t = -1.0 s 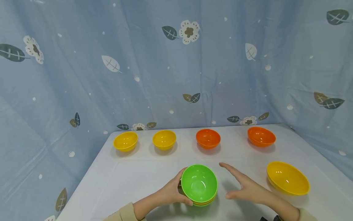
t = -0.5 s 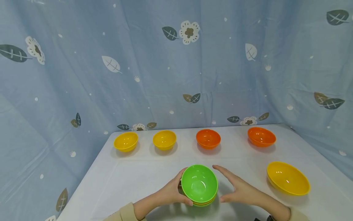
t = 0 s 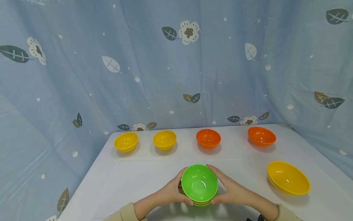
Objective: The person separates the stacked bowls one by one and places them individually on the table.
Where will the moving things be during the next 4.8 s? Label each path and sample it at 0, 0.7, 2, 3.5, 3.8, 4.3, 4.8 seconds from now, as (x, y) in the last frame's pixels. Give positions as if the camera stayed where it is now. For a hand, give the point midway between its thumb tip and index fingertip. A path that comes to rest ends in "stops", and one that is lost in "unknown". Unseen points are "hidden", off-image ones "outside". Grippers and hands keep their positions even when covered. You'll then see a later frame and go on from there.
green plastic bowl: (200, 183) (200, 183) (206, 179) (230, 169) (231, 170) (232, 172) (232, 174)
yellow plastic bowl: (201, 203) (201, 203) (193, 193) (200, 185) stops
right hand: (208, 184) (204, 184) (211, 180) (236, 170) (238, 170) (238, 173) (238, 174)

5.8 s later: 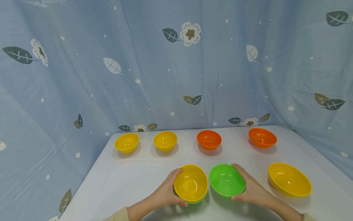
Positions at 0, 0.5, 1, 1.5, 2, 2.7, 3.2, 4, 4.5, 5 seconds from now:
green plastic bowl: (227, 180) (223, 182) (222, 183) (220, 182) stops
yellow plastic bowl: (191, 184) (187, 183) (185, 182) (183, 181) (183, 181) (183, 181) (183, 181) (183, 181) (182, 179) (171, 169)
green plastic bowl: (194, 203) (190, 202) (188, 201) (186, 201) (186, 200) (186, 200) (186, 200) (186, 200) (185, 198) (184, 187)
right hand: (233, 182) (228, 184) (226, 184) (225, 184) (224, 184) (205, 183) (194, 186) (192, 185) stops

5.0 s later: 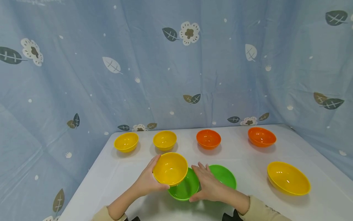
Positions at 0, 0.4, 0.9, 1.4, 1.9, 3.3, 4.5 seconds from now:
yellow plastic bowl: (170, 169) (161, 165) (146, 161) (135, 161) (127, 164) (115, 169) (114, 171)
left hand: (163, 171) (154, 166) (139, 163) (128, 164) (119, 166) (106, 171) (105, 175)

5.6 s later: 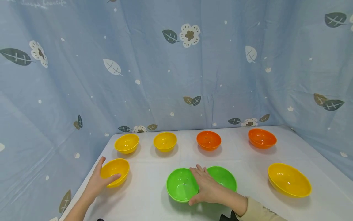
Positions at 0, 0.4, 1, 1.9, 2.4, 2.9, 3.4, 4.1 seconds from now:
green plastic bowl: (183, 185) (182, 185) (183, 185) (183, 185) (183, 184) (184, 185) (182, 184) (174, 180)
left hand: (108, 166) (118, 161) (133, 161) (166, 181) (177, 186) (177, 187) (176, 185) (167, 182)

